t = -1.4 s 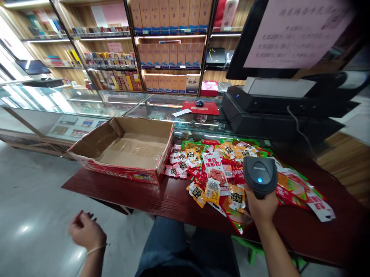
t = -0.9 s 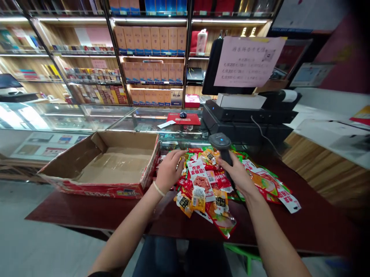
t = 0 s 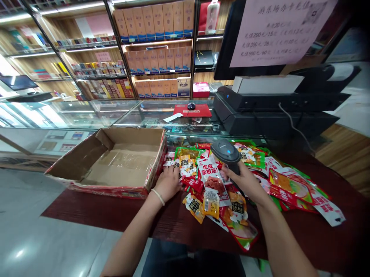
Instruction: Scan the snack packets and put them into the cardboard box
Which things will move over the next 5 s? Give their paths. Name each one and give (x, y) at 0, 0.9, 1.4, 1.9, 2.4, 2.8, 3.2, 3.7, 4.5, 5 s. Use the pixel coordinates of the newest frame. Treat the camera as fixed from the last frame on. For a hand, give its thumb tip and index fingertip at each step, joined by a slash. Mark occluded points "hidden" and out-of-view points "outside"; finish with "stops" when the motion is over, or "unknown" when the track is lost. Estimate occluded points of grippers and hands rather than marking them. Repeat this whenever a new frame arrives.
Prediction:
black handheld barcode scanner: (226, 153) (213, 166) (211, 168) (210, 171) (228, 158) (226, 158) (225, 158) (234, 154) (238, 150) (243, 150)
small pink snack packet: hidden (178, 152) (179, 154) (178, 155) (182, 154) (142, 139) (153, 152) stops
large white and red snack packet: (212, 179) (212, 179) (212, 179) (212, 179) (212, 179) (212, 179) (212, 179) (212, 179) (203, 159) (193, 142)
left hand: (180, 186)/(179, 172) (177, 154)/(176, 152) (180, 156)/(178, 153) (176, 155)/(176, 152) (176, 153)/(176, 150) (139, 139)/(137, 140) (144, 152)/(149, 151) (191, 151)/(195, 148) (194, 152)/(190, 150) (182, 140)/(181, 140)
right hand: (223, 168)/(224, 165) (212, 176)/(212, 164) (210, 180)/(208, 172) (209, 183)/(206, 171) (221, 172)/(223, 175) (218, 171)/(224, 179) (218, 171)/(223, 177) (226, 165)/(233, 170) (232, 163)/(236, 167) (235, 161)/(238, 167)

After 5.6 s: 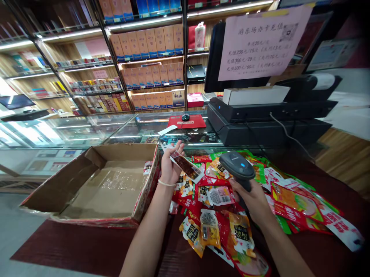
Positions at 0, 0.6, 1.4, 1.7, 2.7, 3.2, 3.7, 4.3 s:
black handheld barcode scanner: (238, 167) (240, 167) (241, 170) (235, 170) (229, 168) (232, 166) (223, 174) (212, 183)
large white and red snack packet: (185, 165) (188, 151) (186, 149) (108, 154) (121, 179) stops
small orange snack packet: (209, 228) (209, 228) (209, 228) (209, 228) (209, 228) (209, 224) (181, 165) (176, 164)
left hand: (176, 149)/(174, 145) (181, 148)/(174, 142) (169, 151)/(165, 142) (112, 158)/(107, 144) (212, 238)/(214, 216) (209, 212)/(211, 211) (176, 166)/(175, 167) (173, 167)/(171, 167)
right hand: (230, 180)/(235, 186) (233, 180)/(236, 183) (231, 184)/(235, 190) (225, 186)/(233, 197) (225, 182)/(231, 181) (227, 181)/(230, 179) unknown

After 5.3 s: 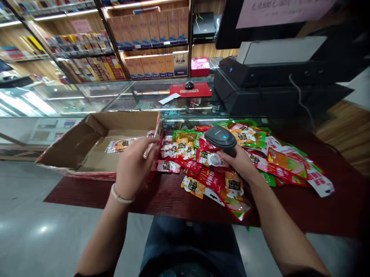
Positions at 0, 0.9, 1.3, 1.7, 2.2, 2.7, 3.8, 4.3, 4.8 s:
black handheld barcode scanner: (221, 139) (232, 132) (222, 139) (215, 146) (217, 144) (228, 136) (231, 134) (228, 135) (211, 149)
small orange snack packet: (193, 186) (194, 134) (185, 132) (183, 133) (183, 133) (120, 122) (108, 156) stops
small orange snack packet: (182, 146) (182, 146) (182, 146) (182, 146) (182, 146) (182, 146) (182, 146) (181, 137) (182, 133)
left hand: (157, 149)/(159, 144) (190, 131)/(194, 135) (189, 136)/(186, 131) (187, 136)/(184, 132) (188, 136)/(185, 131) (117, 130)/(116, 121) (183, 154)/(191, 143) (183, 136)/(184, 135) (174, 133)/(180, 129)
right hand: (217, 153)/(222, 151) (227, 145)/(227, 139) (220, 150)/(221, 140) (213, 158)/(215, 142) (216, 156)/(217, 144) (220, 150)/(226, 153) (225, 146)/(227, 145) (222, 148)/(224, 139) (210, 161)/(211, 144)

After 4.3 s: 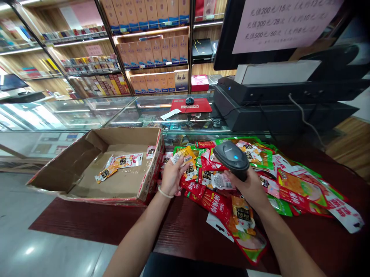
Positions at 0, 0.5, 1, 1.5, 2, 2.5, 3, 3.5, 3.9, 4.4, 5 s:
black handheld barcode scanner: (232, 157) (214, 172) (217, 170) (222, 165) (227, 159) (233, 155) (231, 157) (230, 157) (229, 158) (214, 171) (225, 162)
small orange snack packet: (182, 156) (182, 151) (181, 151) (128, 143) (125, 149) (123, 153) stops
small orange snack packet: (191, 171) (191, 171) (191, 171) (191, 171) (191, 171) (191, 171) (191, 171) (196, 169) (186, 158) (180, 152) (177, 150)
left hand: (184, 157)/(184, 154) (174, 153)/(180, 148) (175, 154)/(179, 148) (124, 148)/(126, 138) (120, 152)/(121, 144) (201, 173)/(198, 163) (197, 177)/(198, 167) (189, 177)/(200, 171) (186, 158)/(186, 156) (178, 154)/(179, 151) (171, 157)/(171, 147)
right hand: (226, 171)/(227, 160) (213, 186)/(214, 165) (216, 185)/(216, 167) unknown

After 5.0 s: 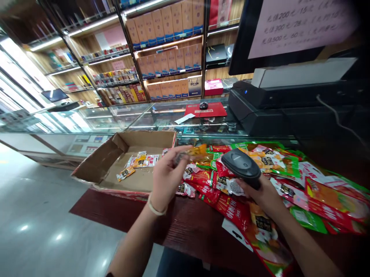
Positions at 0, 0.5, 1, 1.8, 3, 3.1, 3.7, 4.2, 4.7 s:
black handheld barcode scanner: (242, 166) (248, 162) (293, 152) (280, 153) (227, 175) (230, 173) (243, 164) (287, 153) (332, 151)
small orange snack packet: (193, 152) (166, 160) (148, 166) stops
small orange snack packet: (243, 158) (243, 158) (243, 158) (205, 152) (195, 152) (196, 151) (143, 163) (147, 173) (147, 173)
small orange snack packet: hidden hidden (253, 162) (253, 162) (253, 162) (253, 162) (253, 162) (253, 162) (261, 165)
left hand: (189, 157)/(189, 149) (154, 153)/(154, 145) (235, 167)/(238, 162) (209, 156)/(211, 156) (197, 154)/(196, 153) (198, 153)/(197, 153) (147, 164)/(149, 158) (221, 171)/(226, 163) (265, 175)/(268, 166)
right hand: (237, 180)/(236, 168) (242, 176)/(243, 171) (279, 165)/(281, 165) (266, 168)/(267, 164) (228, 190)/(227, 172) (231, 187)/(230, 171) (238, 178)/(240, 166) (273, 166)/(278, 167) (308, 164)/(317, 168)

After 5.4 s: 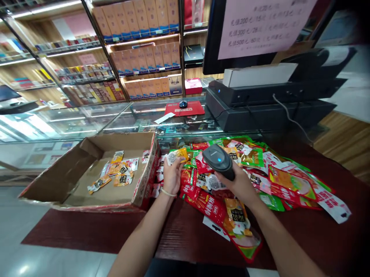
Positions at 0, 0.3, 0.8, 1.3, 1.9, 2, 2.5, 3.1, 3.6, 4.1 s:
black handheld barcode scanner: (218, 160) (204, 174) (205, 172) (221, 160) (223, 157) (223, 157) (222, 158) (208, 170) (206, 172) (220, 161)
small orange snack packet: (176, 156) (175, 155) (176, 155) (150, 162) (113, 172) stops
small pink snack packet: (168, 172) (168, 172) (168, 172) (168, 172) (173, 168) (174, 168) (178, 164) (180, 160) (180, 160) (156, 151)
left hand: (180, 157)/(175, 154) (174, 156)/(174, 153) (177, 156)/(176, 153) (122, 160)/(125, 149) (177, 176)/(186, 168) (176, 177)/(184, 167) (178, 170)/(182, 160) (180, 160)/(178, 155) (181, 160)/(178, 153) (149, 165)/(151, 150)
right hand: (216, 173)/(217, 162) (206, 187)/(205, 171) (207, 186)/(207, 171) (216, 173)/(217, 161) (217, 171)/(219, 160) (218, 170)/(219, 160) (218, 171)/(220, 158) (208, 183)/(209, 162) (207, 186)/(206, 169) (215, 175)/(215, 167)

